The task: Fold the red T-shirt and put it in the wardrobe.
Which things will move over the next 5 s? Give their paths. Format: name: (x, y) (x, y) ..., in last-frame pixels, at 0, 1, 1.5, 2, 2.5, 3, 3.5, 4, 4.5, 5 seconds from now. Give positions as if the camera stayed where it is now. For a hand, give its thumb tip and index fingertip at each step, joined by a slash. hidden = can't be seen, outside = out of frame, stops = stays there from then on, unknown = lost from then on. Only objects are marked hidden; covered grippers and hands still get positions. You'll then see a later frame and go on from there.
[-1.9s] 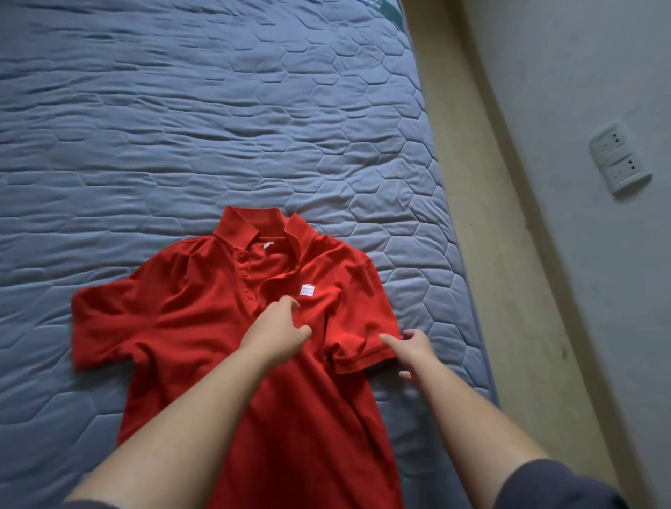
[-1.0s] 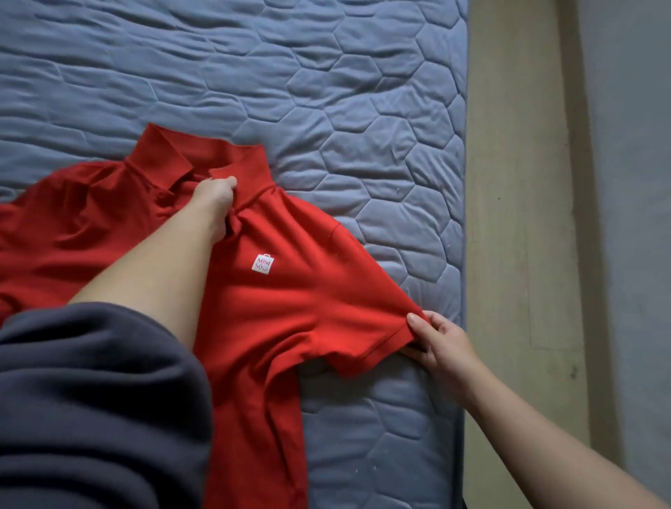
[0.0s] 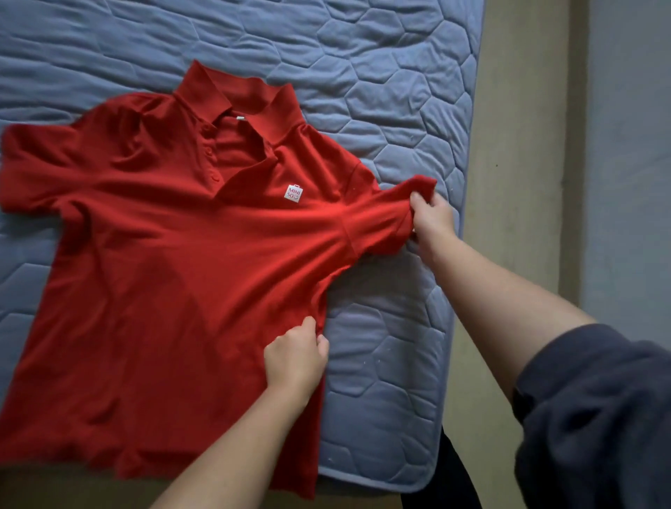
red polo T-shirt: (194, 283) (195, 290) (197, 289) (201, 274) (195, 288) (209, 271) (179, 281) (199, 276) (197, 274) (204, 269)
left hand: (325, 335)/(311, 336) (306, 436)/(293, 427) (332, 302)/(331, 314) (336, 176)/(342, 174) (238, 217)/(241, 220) (36, 184)/(27, 200) (169, 260)/(185, 247) (140, 220)/(118, 196) (81, 233)/(94, 232) (157, 226)/(139, 188)
right hand: (411, 192)/(407, 188) (384, 254)/(388, 267) (390, 225)/(397, 213) (347, 252)/(328, 213) (312, 249)/(300, 247) (144, 169)/(135, 157) (162, 120)/(161, 145) (180, 162)/(184, 161) (155, 114)/(158, 119) (167, 160)/(164, 128)

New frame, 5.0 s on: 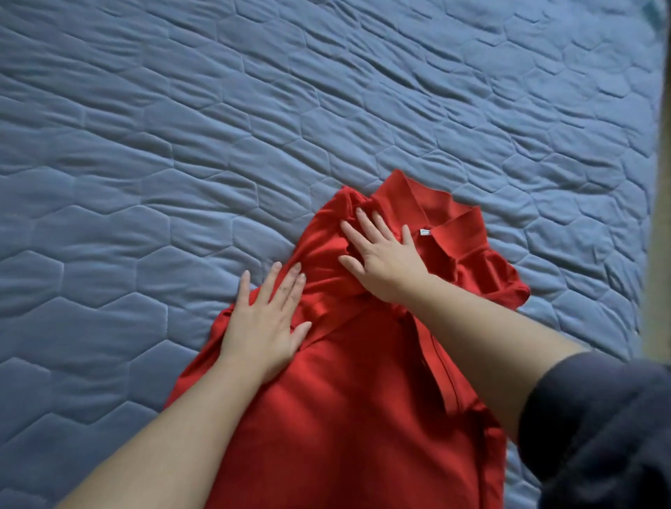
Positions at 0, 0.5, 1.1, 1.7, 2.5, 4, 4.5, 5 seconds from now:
red polo T-shirt: (351, 388) (356, 408) (350, 381) (379, 395) (363, 373) (370, 363) (358, 389) (346, 410)
left hand: (307, 320)/(297, 272) (376, 361)/(388, 305) (477, 406)/(490, 373) (409, 291)/(412, 281) (395, 279)/(384, 234) (349, 195)/(324, 178) (300, 272)/(286, 262) (157, 471)/(150, 472)
right hand: (341, 254)/(342, 218) (493, 282)/(489, 279) (509, 289)/(517, 271) (479, 268)/(472, 235) (434, 242)/(429, 228) (471, 229)/(479, 241) (485, 309)/(498, 282) outside

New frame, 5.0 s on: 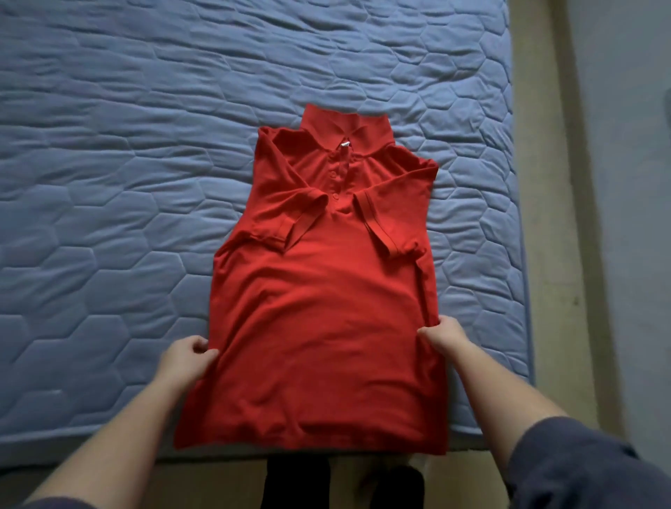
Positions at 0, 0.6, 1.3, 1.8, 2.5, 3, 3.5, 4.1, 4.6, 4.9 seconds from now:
red polo T-shirt: (325, 283) (327, 297) (346, 172) (334, 174) (337, 227) (328, 287) (327, 287) (327, 290) (358, 192) (388, 48)
left hand: (216, 355)/(212, 356) (196, 432)/(196, 434) (214, 52)/(233, 63) (269, 227)/(249, 246) (273, 281)/(276, 270) (279, 333)/(281, 337) (284, 333)/(283, 332) (285, 329)/(291, 323) (255, 190)/(256, 193) (268, 39)/(251, 67)
right hand: (419, 333)/(421, 330) (444, 434)/(457, 447) (511, 104)/(516, 95) (413, 221)/(436, 229) (375, 336)/(384, 337) (361, 399)/(373, 416) (383, 246)/(401, 226) (376, 267)/(375, 266) (444, 143)/(435, 128) (502, 77)/(502, 55)

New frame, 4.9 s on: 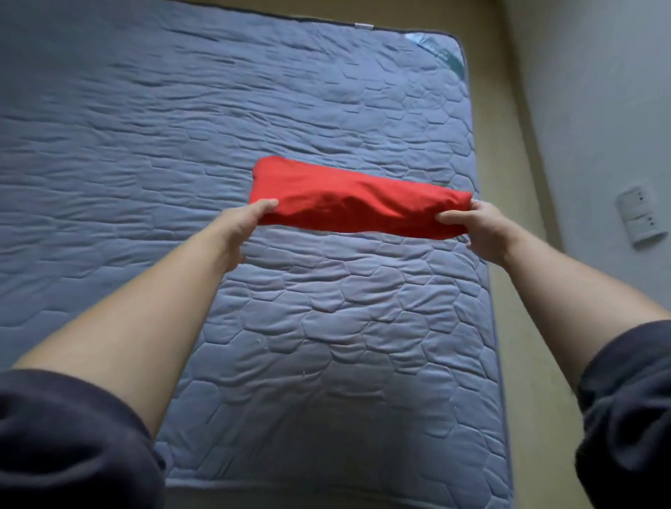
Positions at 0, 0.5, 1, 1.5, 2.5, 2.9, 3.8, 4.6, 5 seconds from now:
red polo T-shirt: (356, 202) (346, 340) (346, 341) (348, 340) (349, 345) (356, 342) (349, 344) (350, 211) (331, 324)
left hand: (279, 200)/(269, 207) (274, 382)/(277, 386) (298, 316)/(287, 318) (300, 305)/(303, 301) (295, 317)/(307, 309) (301, 297)/(298, 300) (300, 368)/(301, 365) (318, 226)/(316, 217) (283, 363)/(299, 335)
right hand: (434, 219)/(432, 206) (401, 402)/(406, 404) (395, 328)/(411, 324) (403, 319)/(407, 320) (410, 349)/(399, 342) (419, 327)/(423, 326) (343, 318)/(355, 290) (384, 253)/(381, 233) (371, 369)/(360, 336)

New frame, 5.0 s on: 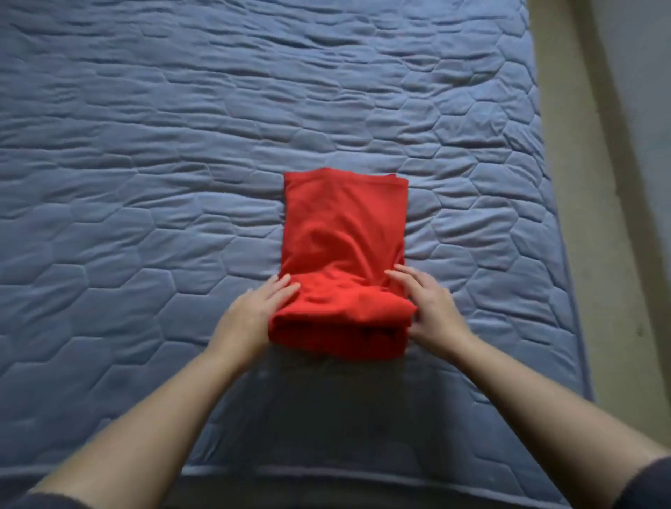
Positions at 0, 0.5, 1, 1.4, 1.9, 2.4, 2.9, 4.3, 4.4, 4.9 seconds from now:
red polo T-shirt: (343, 262) (340, 289) (343, 265) (347, 257) (347, 256) (331, 246) hidden hidden hidden hidden
left hand: (281, 316)/(300, 279) (281, 336)/(323, 320) (301, 267)/(307, 272) (307, 228)/(302, 235) (305, 232)/(279, 243) (281, 231)/(280, 219) unknown
right hand: (401, 320)/(384, 278) (402, 334)/(355, 316) (393, 274)/(382, 270) (396, 252)/(396, 261) (394, 250)/(414, 264) (398, 247)/(391, 234) unknown

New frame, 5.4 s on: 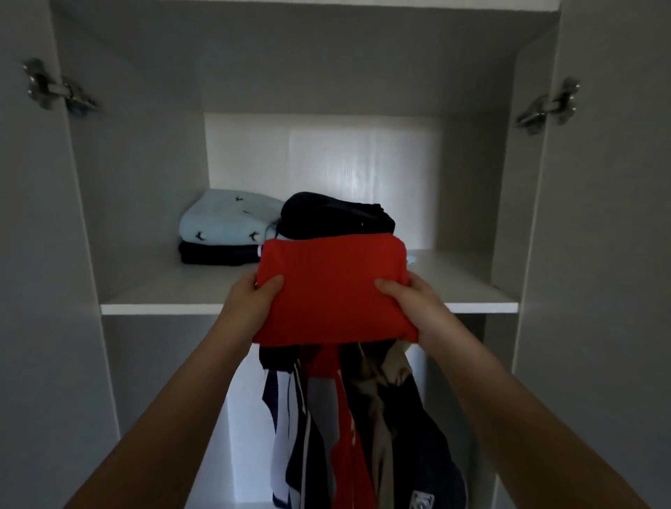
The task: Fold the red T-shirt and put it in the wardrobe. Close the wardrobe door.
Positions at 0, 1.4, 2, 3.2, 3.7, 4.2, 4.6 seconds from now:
red polo T-shirt: (332, 291) (209, 279) (199, 271) (191, 268) stops
white wardrobe door with black knob: (40, 283) (40, 283) (40, 283) (40, 283) (40, 283) outside outside
left hand: (279, 272)/(277, 270) (178, 257)/(173, 264) (177, 260)/(171, 270) outside/(37, 475) unknown
right hand: (376, 278)/(381, 271) (213, 271)/(218, 266) (202, 266)/(209, 259) (223, 441)/(230, 391) outside outside outside

